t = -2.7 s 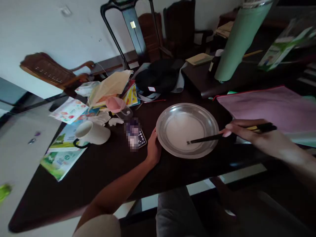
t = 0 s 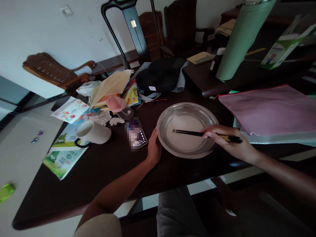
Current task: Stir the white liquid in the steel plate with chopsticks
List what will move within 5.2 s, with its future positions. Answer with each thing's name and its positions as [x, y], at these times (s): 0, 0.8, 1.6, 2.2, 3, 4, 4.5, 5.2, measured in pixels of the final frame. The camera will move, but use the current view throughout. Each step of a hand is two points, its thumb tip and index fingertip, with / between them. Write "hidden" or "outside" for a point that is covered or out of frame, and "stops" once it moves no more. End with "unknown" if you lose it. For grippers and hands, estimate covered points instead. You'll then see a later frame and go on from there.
pair of black chopsticks with gold bands: [208, 135] [220, 140] [214, 139] [246, 135] [244, 135] [212, 137] [247, 134] [245, 131]
right hand: [206, 133]/[204, 140] [216, 136]/[213, 145] [213, 134]/[209, 143] [234, 124]/[234, 140] [231, 130]/[226, 138] [209, 132]/[207, 140] [233, 122]/[233, 137] [232, 120]/[231, 134]

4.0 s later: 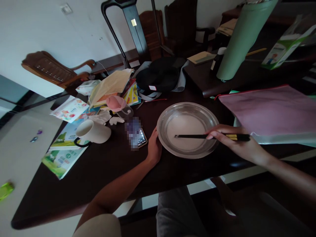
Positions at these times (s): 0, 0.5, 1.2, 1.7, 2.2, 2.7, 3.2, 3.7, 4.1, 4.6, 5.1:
pair of black chopsticks with gold bands: [213, 137] [248, 134] [246, 131] [219, 125] [210, 135] [233, 136] [242, 132] [208, 132] [245, 136] [216, 128] [221, 140]
right hand: [210, 132]/[207, 140] [235, 122]/[234, 137] [233, 120]/[232, 134] [215, 124]/[212, 130] [208, 134]/[204, 138] [226, 127]/[223, 140] [227, 124]/[227, 135] [205, 133]/[203, 137] [229, 127]/[228, 140] [211, 127]/[210, 132] [215, 137]/[213, 144]

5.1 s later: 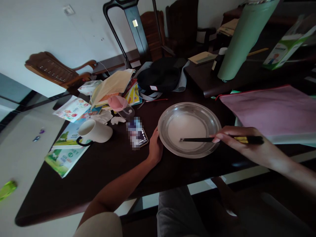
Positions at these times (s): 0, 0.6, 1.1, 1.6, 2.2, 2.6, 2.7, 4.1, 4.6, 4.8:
pair of black chopsticks with gold bands: [222, 140] [246, 128] [212, 129] [231, 139] [252, 132] [209, 137] [217, 128] [210, 137] [249, 136] [214, 141]
right hand: [216, 136]/[214, 143] [235, 123]/[232, 131] [209, 129]/[207, 134] [222, 131]/[222, 143] [237, 122]/[237, 136] [207, 138]/[205, 142] [214, 129]/[211, 133] [207, 140]/[201, 139] [240, 130]/[234, 141] [211, 142]/[206, 145]

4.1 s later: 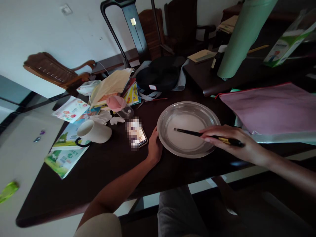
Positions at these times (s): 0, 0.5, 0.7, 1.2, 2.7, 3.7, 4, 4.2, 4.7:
pair of black chopsticks with gold bands: [210, 137] [250, 135] [214, 141] [254, 133] [235, 139] [213, 130] [238, 138] [214, 141] [250, 135]
right hand: [207, 140]/[200, 138] [240, 129]/[234, 140] [210, 141]/[206, 145] [241, 125]/[237, 138] [223, 132]/[223, 145] [210, 133]/[208, 137] [226, 132]/[226, 144] [210, 139]/[208, 145] [234, 127]/[232, 139]

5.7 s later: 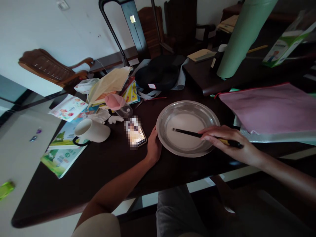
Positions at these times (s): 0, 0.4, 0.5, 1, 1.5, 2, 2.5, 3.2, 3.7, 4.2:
pair of black chopsticks with gold bands: [208, 138] [254, 131] [242, 137] [241, 124] [209, 132] [242, 141] [237, 128] [219, 126] [212, 140] hidden
right hand: [206, 137]/[203, 140] [236, 121]/[236, 135] [229, 127]/[228, 141] [228, 117]/[226, 127] [207, 131]/[204, 137] [227, 132]/[229, 148] [224, 123]/[223, 131] [213, 125]/[211, 131] [209, 138]/[206, 144] unknown

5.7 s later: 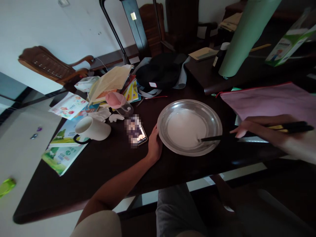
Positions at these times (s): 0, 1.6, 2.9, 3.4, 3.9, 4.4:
pair of black chopsticks with gold bands: [256, 133] [234, 136] [249, 122] [214, 126] [221, 136] hidden
left hand: [159, 127]/[164, 123] [159, 127]/[163, 123] [160, 127]/[164, 123] [159, 127]/[163, 123] [159, 127]/[164, 123] [162, 142]/[162, 131]
right hand: [240, 124]/[236, 138] [224, 127]/[223, 140] [237, 114]/[235, 124] [211, 125]/[207, 130] [216, 130]/[214, 139] unknown

